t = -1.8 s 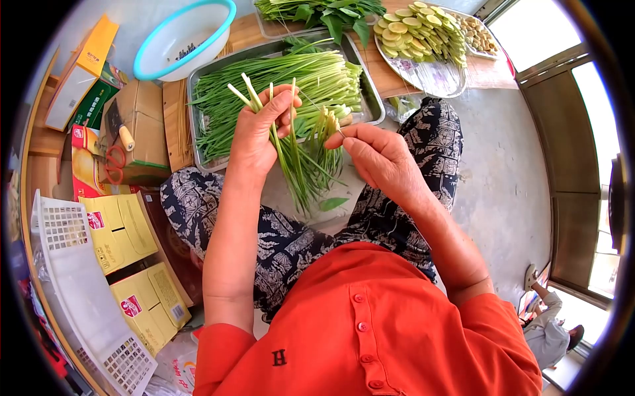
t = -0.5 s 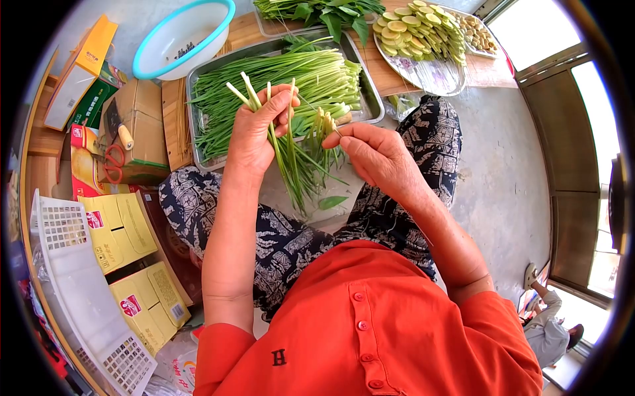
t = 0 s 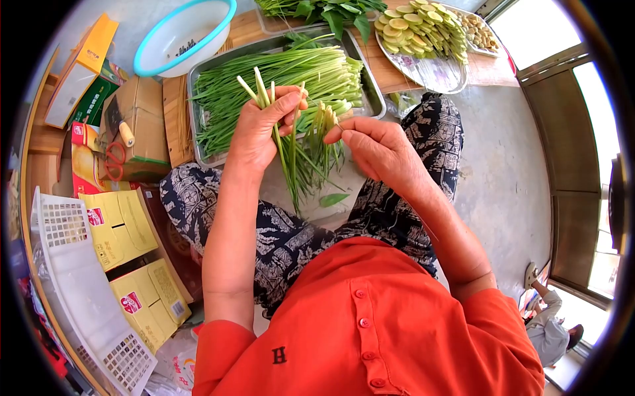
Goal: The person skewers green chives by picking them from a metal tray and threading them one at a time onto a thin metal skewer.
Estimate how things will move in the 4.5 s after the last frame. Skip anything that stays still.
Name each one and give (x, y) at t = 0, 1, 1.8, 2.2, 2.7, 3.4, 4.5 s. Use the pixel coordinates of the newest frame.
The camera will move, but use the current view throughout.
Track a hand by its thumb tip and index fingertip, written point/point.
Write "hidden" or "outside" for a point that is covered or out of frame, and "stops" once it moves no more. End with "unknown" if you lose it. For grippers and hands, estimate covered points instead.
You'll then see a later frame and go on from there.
metal skewer with threaded chives: (325, 123) (334, 76) (322, 120) (322, 121) (320, 122) (321, 125) (332, 74)
left hand: (296, 95)/(299, 91) (313, 101)/(323, 103) (285, 91)/(290, 88) (283, 90)/(291, 89) (285, 92)/(291, 91) (284, 96)/(288, 95) (319, 108)/(329, 113)
right hand: (346, 135)/(331, 144) (334, 93)/(335, 97) (344, 134)/(330, 142) (344, 135)/(331, 142) (343, 137)/(330, 145) (345, 136)/(330, 147) (333, 93)/(331, 96)

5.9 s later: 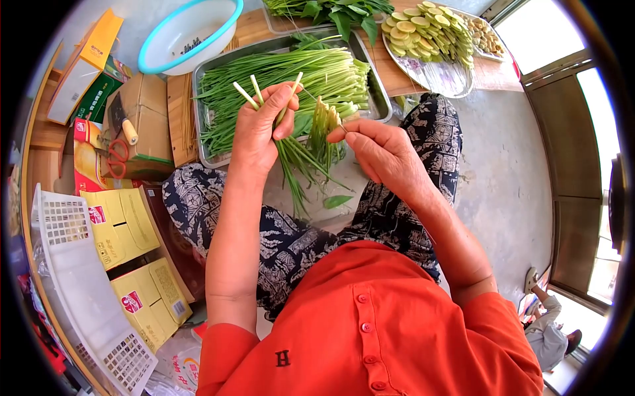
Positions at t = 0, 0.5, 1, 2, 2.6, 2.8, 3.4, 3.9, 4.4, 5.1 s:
metal skewer with threaded chives: (326, 120) (328, 122) (330, 125) (339, 109) (338, 138) (328, 143) (310, 152) (308, 152) (309, 142) (325, 90)
bunch of green chives: (281, 140) (278, 140) (276, 143) (317, 190) (283, 176) (277, 169) (270, 172) (272, 175) (273, 174) (304, 142)
left hand: (285, 87)/(297, 88) (287, 91)/(297, 90) (295, 97)/(302, 98) (362, 165)/(358, 175) (282, 124)/(292, 117) (270, 116)/(281, 111) (261, 121)/(275, 114) (262, 124)/(275, 118) (275, 124)/(286, 122) (325, 131)/(320, 122)
right hand: (351, 138)/(335, 143) (353, 141)/(337, 146) (356, 140)/(339, 149) (350, 140)/(346, 140) (365, 157)/(347, 165) (356, 163)/(340, 170) (342, 169)/(328, 176) (342, 171)/(328, 177) (338, 156)/(325, 167) (337, 117)/(332, 119)

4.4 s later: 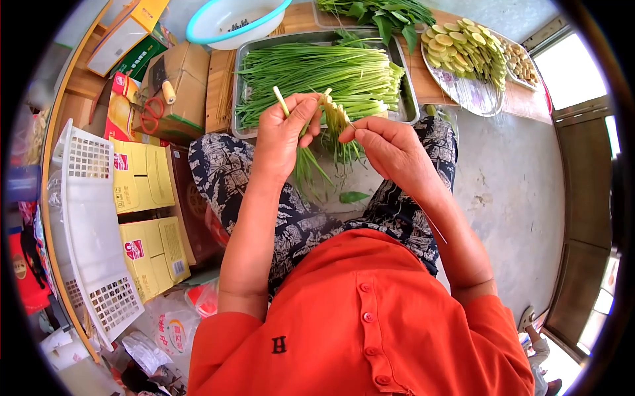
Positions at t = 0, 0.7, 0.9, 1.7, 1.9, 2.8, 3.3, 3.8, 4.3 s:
metal skewer with threaded chives: (336, 118) (358, 77) (356, 92) (343, 117) (343, 117) (350, 112) (351, 129) (363, 133) (357, 126)
bunch of green chives: (300, 143) (332, 119) (315, 97) (305, 129) (302, 130) hidden hidden hidden hidden
left hand: (310, 99)/(320, 99) (352, 112)/(349, 104) (319, 94)/(321, 89) (309, 88)/(314, 81) (308, 89)/(313, 82) (338, 100)/(346, 94) (357, 131)/(359, 125) (349, 122)/(360, 119) (361, 134)/(364, 127)
right hand: (361, 134)/(348, 143) (365, 101)/(361, 103) (376, 112)/(365, 117) (372, 140)/(359, 144) (372, 140)/(359, 146) (385, 133)/(368, 143) (383, 142)/(372, 158) (389, 145)/(375, 161) (394, 146)/(380, 161)

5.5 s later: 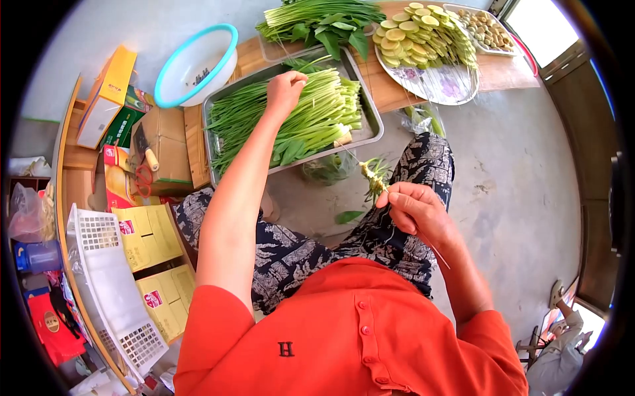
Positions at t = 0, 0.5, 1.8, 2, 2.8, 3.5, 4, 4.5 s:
metal skewer with threaded chives: (376, 180) (371, 185) (275, 113) (270, 115) (259, 128) (274, 171) stops
bunch of green chives: hidden hidden (261, 188) (248, 189) (236, 188) (247, 173) (244, 173) (241, 174)
left hand: (305, 84)/(306, 80) (316, 85)/(315, 78) (269, 157)/(280, 154) (238, 149)/(249, 151) (243, 152)/(246, 145) (235, 134)/(246, 128) unknown
right hand: (393, 195)/(382, 206) (392, 197)/(381, 207) (282, 134)/(283, 136) (276, 131)/(279, 137) (274, 144)/(269, 151) (295, 185)/(286, 193) stops

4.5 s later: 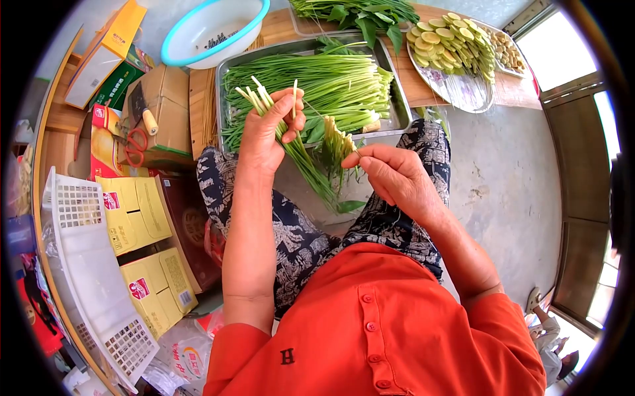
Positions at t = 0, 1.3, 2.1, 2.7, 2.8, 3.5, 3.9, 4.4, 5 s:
metal skewer with threaded chives: (338, 142) (332, 140) (371, 85) (351, 88) (353, 94) (349, 130) (346, 155) (348, 159) (348, 101)
bunch of green chives: (290, 142) (295, 152) (322, 168) (313, 167) (303, 165) (288, 159) (286, 161) (284, 163) (312, 168)
left hand: (290, 96)/(299, 95) (305, 115)/(311, 115) (351, 130)/(359, 135) (347, 133)/(344, 126) (329, 126)/(322, 118) (284, 108)/(291, 103) unknown
right hand: (365, 161)/(348, 168) (361, 157)/(345, 168) (375, 109)/(372, 112) (356, 120)/(352, 122) (367, 122)/(354, 127) unknown

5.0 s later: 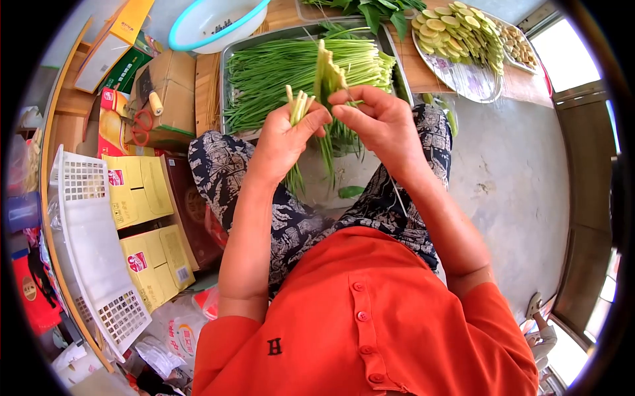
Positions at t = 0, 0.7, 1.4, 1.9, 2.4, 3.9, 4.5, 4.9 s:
metal skewer with threaded chives: (330, 75) (333, 73) (325, 127) (323, 130) (320, 132) (324, 113) (318, 128) (318, 127)
bunch of green chives: (296, 142) (299, 137) (274, 137) (270, 138) stops
left hand: (325, 109)/(327, 115) (332, 111)/(332, 104) (272, 87)/(279, 83) unknown
right hand: (339, 111)/(337, 108) (344, 100)/(341, 99) (358, 152)/(345, 159) unknown

